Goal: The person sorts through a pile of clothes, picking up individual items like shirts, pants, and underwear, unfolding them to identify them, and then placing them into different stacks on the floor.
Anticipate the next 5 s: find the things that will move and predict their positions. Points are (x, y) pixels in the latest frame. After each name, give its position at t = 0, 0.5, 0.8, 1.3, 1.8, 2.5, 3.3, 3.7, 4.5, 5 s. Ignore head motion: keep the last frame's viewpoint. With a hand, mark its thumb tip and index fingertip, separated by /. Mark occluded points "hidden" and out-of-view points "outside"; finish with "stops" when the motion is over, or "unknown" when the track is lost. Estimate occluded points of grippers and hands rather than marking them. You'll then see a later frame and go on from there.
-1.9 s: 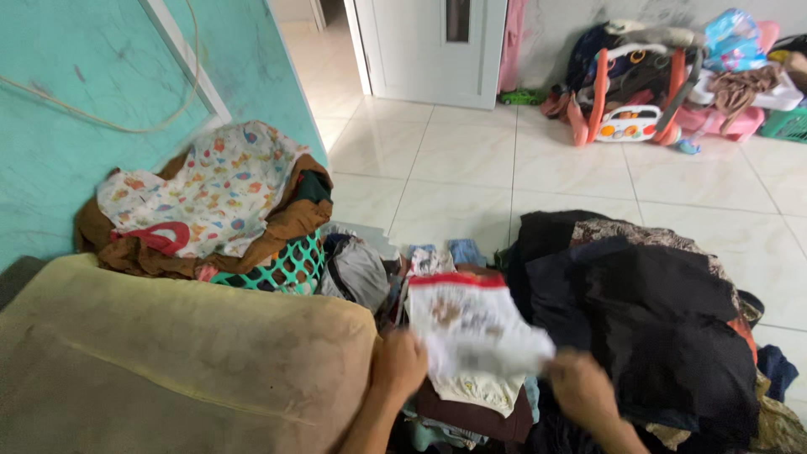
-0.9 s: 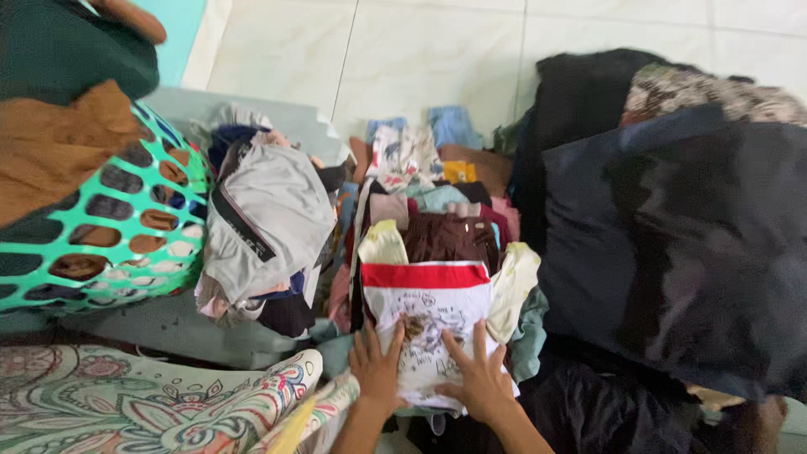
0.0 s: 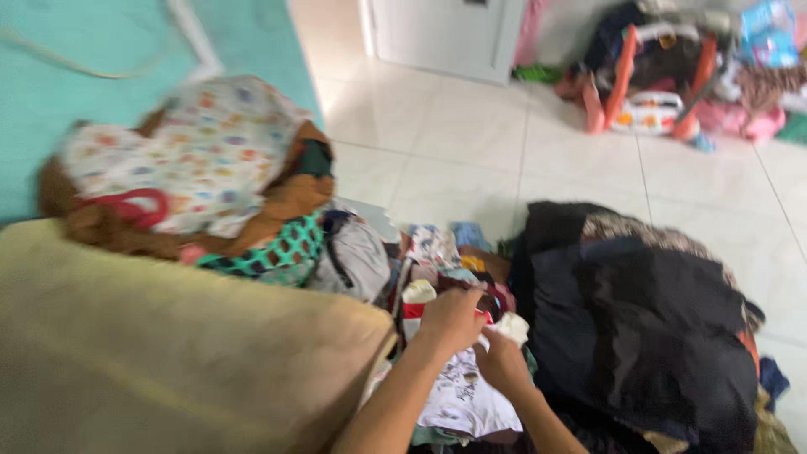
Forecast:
colorful animal-print shirt with red collar: (199, 158) (199, 158) (199, 158) (226, 182) (364, 267) (553, 337) (514, 273) (455, 364) stops
brown dress: (271, 221) (271, 221) (271, 221) (271, 221) (271, 221) (271, 221) (271, 221) (271, 221) (271, 221) (167, 176)
left hand: (480, 318)/(474, 299) (227, 241)/(210, 214) (213, 229)/(200, 212) (226, 257)/(230, 252) (280, 342)/(285, 319) (420, 327)/(421, 290) (407, 273)/(409, 263) (443, 362)/(445, 338) (185, 262)/(177, 241) (168, 233)/(178, 236)
right hand: (473, 349)/(474, 332) (252, 315)/(250, 272) (227, 291)/(234, 262) (255, 298)/(257, 220) (449, 335)/(442, 311) (775, 310)/(763, 305) (625, 288)/(613, 278) (557, 376)/(552, 359) (176, 402)/(185, 344) (159, 351)/(187, 294)

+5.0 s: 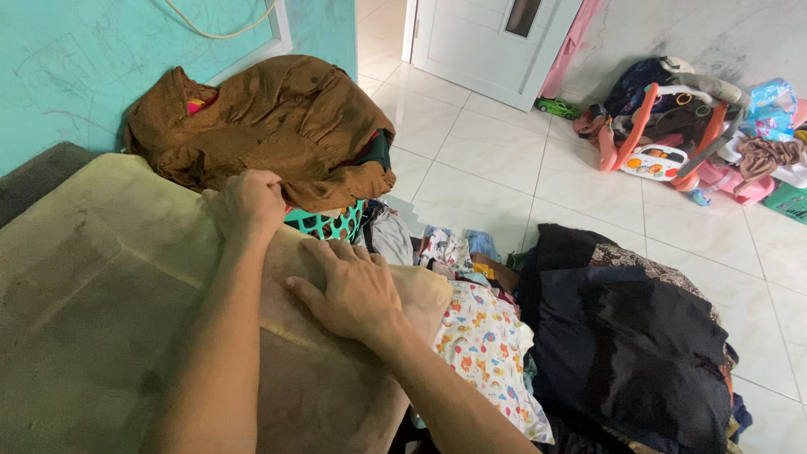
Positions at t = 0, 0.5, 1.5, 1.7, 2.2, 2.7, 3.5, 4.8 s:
brown dress: (265, 132) (304, 136) (636, 358) (730, 404) (608, 268) (511, 331) (494, 373) (494, 373)
left hand: (273, 184)/(279, 188) (336, 222)/(345, 211) (477, 274)/(492, 255) (522, 250)/(522, 246) (520, 146)/(513, 158) (445, 333)/(440, 329) (420, 263)/(415, 238) (253, 165)/(249, 166)
right hand: (290, 283)/(309, 239) (338, 272)/(367, 198) outside outside outside/(788, 245) (588, 413)/(576, 400) (459, 331)/(454, 300) (268, 247)/(297, 227)

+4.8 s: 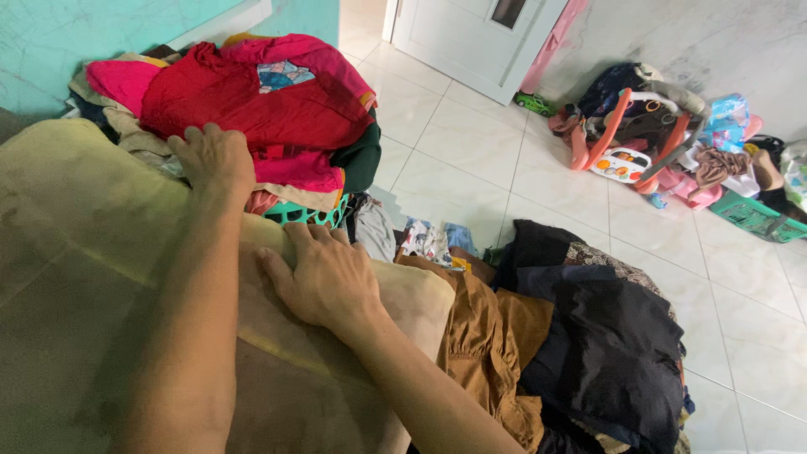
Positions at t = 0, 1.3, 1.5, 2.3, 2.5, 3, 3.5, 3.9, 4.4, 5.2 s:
red shorts: (250, 107) (493, 291) (568, 338) (485, 319) (484, 328) (478, 334) stops
pink cartoon-print shirt: (290, 63) (290, 63) (290, 63) (290, 63) (290, 63) (290, 63) (290, 63) (290, 63) (290, 63) (279, 101)
left hand: (237, 151)/(233, 152) (485, 323)/(499, 297) (589, 327)/(586, 300) (451, 350)/(454, 337) (485, 368)/(485, 349) (417, 247)/(410, 227) (290, 183)/(276, 166) (307, 183)/(293, 157) (313, 172)/(307, 170) (347, 160)/(345, 158)
right hand: (265, 255)/(295, 231) (612, 316)/(599, 311) (708, 324)/(697, 317) (559, 382)/(542, 372) (540, 381)/(536, 368) (449, 317)/(450, 286) (321, 263)/(341, 230) (315, 234)/(334, 215) (315, 234)/(337, 220) (331, 234)/(370, 163)

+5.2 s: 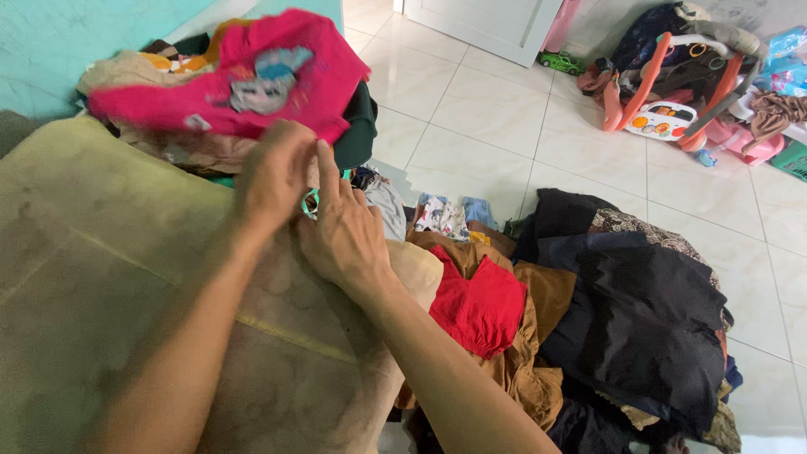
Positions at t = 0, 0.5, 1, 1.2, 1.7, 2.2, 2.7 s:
pink cartoon-print shirt: (258, 88) (308, 159) (459, 277) (562, 330) (605, 317) (551, 232) (491, 303)
left hand: (310, 140)/(308, 138) (369, 244)/(366, 244) (372, 270)/(389, 247) (407, 253)/(417, 238) (507, 249)/(499, 229) (455, 189)/(456, 185) (457, 308)/(451, 289)
right hand: (302, 216)/(335, 141) (353, 242)/(361, 228) (557, 298)/(567, 296) (699, 298)/(719, 300) (788, 289)/(806, 295) (651, 241)/(658, 241) (563, 368)/(562, 358)

